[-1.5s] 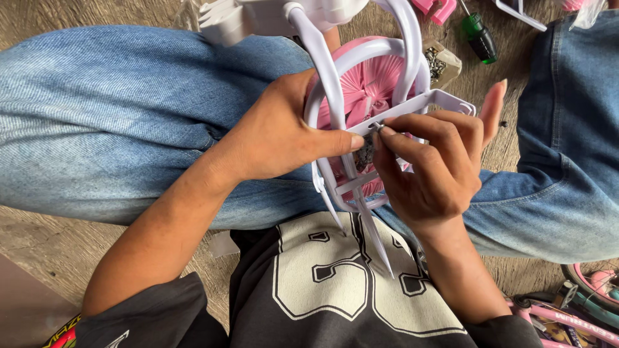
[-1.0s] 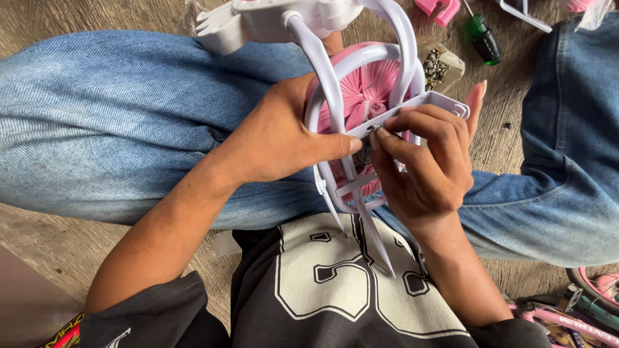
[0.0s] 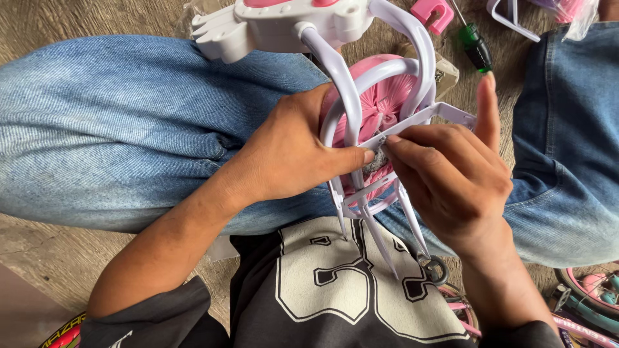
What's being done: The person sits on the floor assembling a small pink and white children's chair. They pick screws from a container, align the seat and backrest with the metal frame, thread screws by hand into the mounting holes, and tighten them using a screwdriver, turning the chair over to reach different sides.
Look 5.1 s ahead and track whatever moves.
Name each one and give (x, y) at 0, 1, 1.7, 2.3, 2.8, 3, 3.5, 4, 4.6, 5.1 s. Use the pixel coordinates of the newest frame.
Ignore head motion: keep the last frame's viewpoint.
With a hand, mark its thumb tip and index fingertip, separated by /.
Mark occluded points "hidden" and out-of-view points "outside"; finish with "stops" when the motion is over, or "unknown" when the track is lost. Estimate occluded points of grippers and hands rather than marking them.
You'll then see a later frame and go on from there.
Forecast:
pink and white children's chair: (377, 133) (372, 133) (403, 122) (432, 104) (453, 81) (487, 70) (483, 107) (480, 180) (456, 154) (468, 145)
small silver screw: (384, 140) (433, 154) (423, 167) (481, 130) (493, 102) (522, 89) (505, 104) (485, 169) (458, 154) (464, 147)
left hand: (366, 157)/(356, 120) (365, 151)/(354, 125) (379, 153)/(366, 75) (401, 140)/(387, 105) (407, 121)/(385, 76) (433, 114)/(413, 79) (420, 183)/(434, 169) (453, 164)/(458, 94) (459, 141)/(464, 98) (473, 137)/(472, 94)
right hand: (391, 145)/(395, 145) (439, 156)/(450, 154) (426, 177)/(442, 170) (478, 131)/(494, 129) (560, 231)/(552, 222) (601, 207)/(540, 123) (585, 125)/(575, 94) (528, 133)/(508, 89) (508, 128)/(584, 84) (458, 157)/(478, 149)

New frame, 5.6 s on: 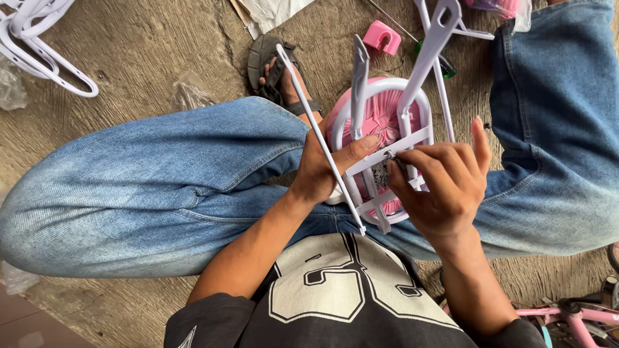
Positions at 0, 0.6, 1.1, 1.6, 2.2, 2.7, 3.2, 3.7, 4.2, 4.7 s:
pink and white children's chair: (381, 150) (380, 150) (396, 170) (445, 242) (445, 276) (449, 278) (427, 271) (423, 236) (422, 180) (446, 185)
left hand: (375, 144)/(377, 100) (373, 146)/(374, 109) (398, 184)/(398, 145) (438, 279)/(437, 199) (460, 318)/(492, 300) (477, 347)/(510, 328) (432, 306)/(463, 296) (430, 278)/(448, 231) (430, 214)/(416, 135) (444, 225)/(431, 155)
right hand: (393, 158)/(403, 155) (392, 162)/(401, 157) (408, 191)/(422, 183) (448, 240)/(472, 237) (437, 276)/(459, 277) (430, 275)/(451, 275) (416, 270)/(437, 269) (423, 240)/(447, 236) (417, 197)/(451, 185) (432, 212)/(469, 187)

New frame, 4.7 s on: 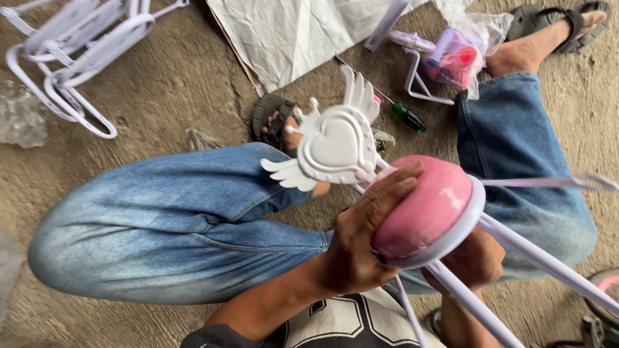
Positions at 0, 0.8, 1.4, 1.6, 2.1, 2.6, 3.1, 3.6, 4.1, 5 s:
pink and white children's chair: (424, 213) (385, 253) (386, 270) (385, 271) (384, 272) (382, 269) (382, 273) (384, 279) (383, 279) (381, 275)
left hand: (424, 244)/(408, 182) (378, 296)/(395, 232) (374, 322)/(402, 252) (370, 323)/(398, 253) (369, 321)/(399, 254) (361, 314)/(394, 248) (361, 322)/(392, 255) (362, 332)/(391, 260) (365, 330)/(385, 258) (380, 307)/(389, 262)
right hand: (415, 240)/(444, 218) (471, 266)/(436, 218) (439, 320)/(403, 239) (438, 319)/(400, 246) (437, 320)/(402, 253) (436, 312)/(400, 245) (444, 319)/(402, 252) (431, 334)/(402, 265) (434, 340)/(402, 267) (431, 330)/(400, 267)

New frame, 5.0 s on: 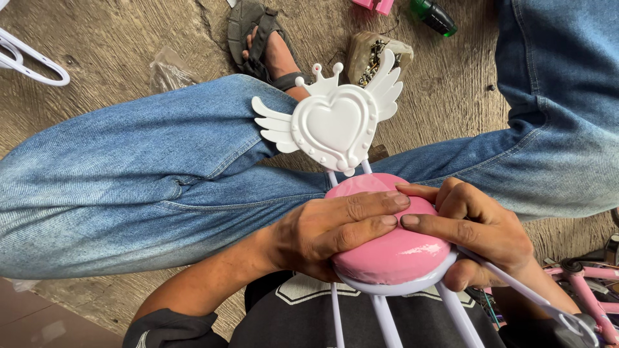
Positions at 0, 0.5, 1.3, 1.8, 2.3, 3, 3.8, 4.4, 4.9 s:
pink and white children's chair: (389, 232) (394, 209) (372, 133) (369, 118) (392, 154) (408, 191) (413, 186) (407, 183) (410, 180)
left hand: (387, 268)/(399, 221) (379, 240)/(396, 185) (353, 146)/(348, 74) (334, 135)/(336, 44) (382, 204)/(392, 124) (391, 252)/(410, 154) (391, 241)/(407, 143) (379, 227)/(390, 126) (379, 223)/(392, 115)
right hand: (448, 295)/(413, 219) (553, 241)/(507, 157) (513, 159)/(513, 133) (448, 163)/(463, 163) (511, 114)/(447, 95) (529, 183)/(446, 123) (557, 197)/(433, 118) (539, 169)/(430, 112) (534, 161)/(439, 104)

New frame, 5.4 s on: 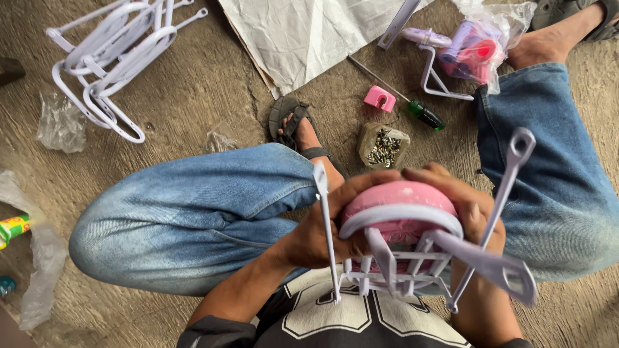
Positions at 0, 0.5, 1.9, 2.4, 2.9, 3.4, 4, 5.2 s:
pink and white children's chair: (399, 228) (404, 240) (400, 230) (402, 231) (403, 232) (400, 232) (398, 231) (394, 231)
left hand: (376, 254)/(387, 175) (382, 269)/(401, 199) (381, 255)/(394, 182) (380, 265)/(395, 188) (384, 263)/(395, 190) (382, 261)/(391, 186) (377, 254)/(389, 184) (378, 246)/(384, 189)
right hand: (472, 210)/(412, 179) (488, 251)/(417, 205) (473, 210)/(413, 187) (462, 197)/(415, 195) (477, 212)/(423, 197) (484, 232)/(410, 192) (467, 212)/(416, 188) (456, 198)/(404, 194)

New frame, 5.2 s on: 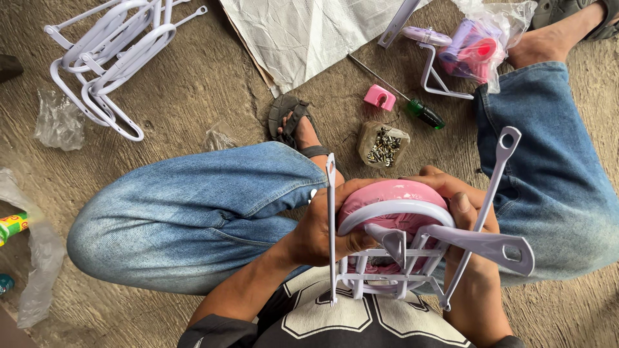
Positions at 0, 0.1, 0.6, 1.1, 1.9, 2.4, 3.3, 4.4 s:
pink and white children's chair: (395, 230) (395, 230) (395, 229) (393, 230) (398, 218) (394, 212) (393, 205) (389, 207)
left hand: (378, 245)/(384, 187) (380, 245)/(384, 186) (378, 245)/(390, 178) (377, 247)/(386, 179) (387, 226)/(389, 161) (383, 218)/(380, 156) (378, 209)/(373, 147) (366, 213)/(367, 148)
right hand: (457, 197)/(405, 193) (464, 193)/(418, 183) (456, 195)/(412, 179) (452, 197)/(409, 181) (496, 150)/(473, 155) (453, 185)/(426, 164) (456, 165)/(444, 152) (452, 173)/(437, 152)

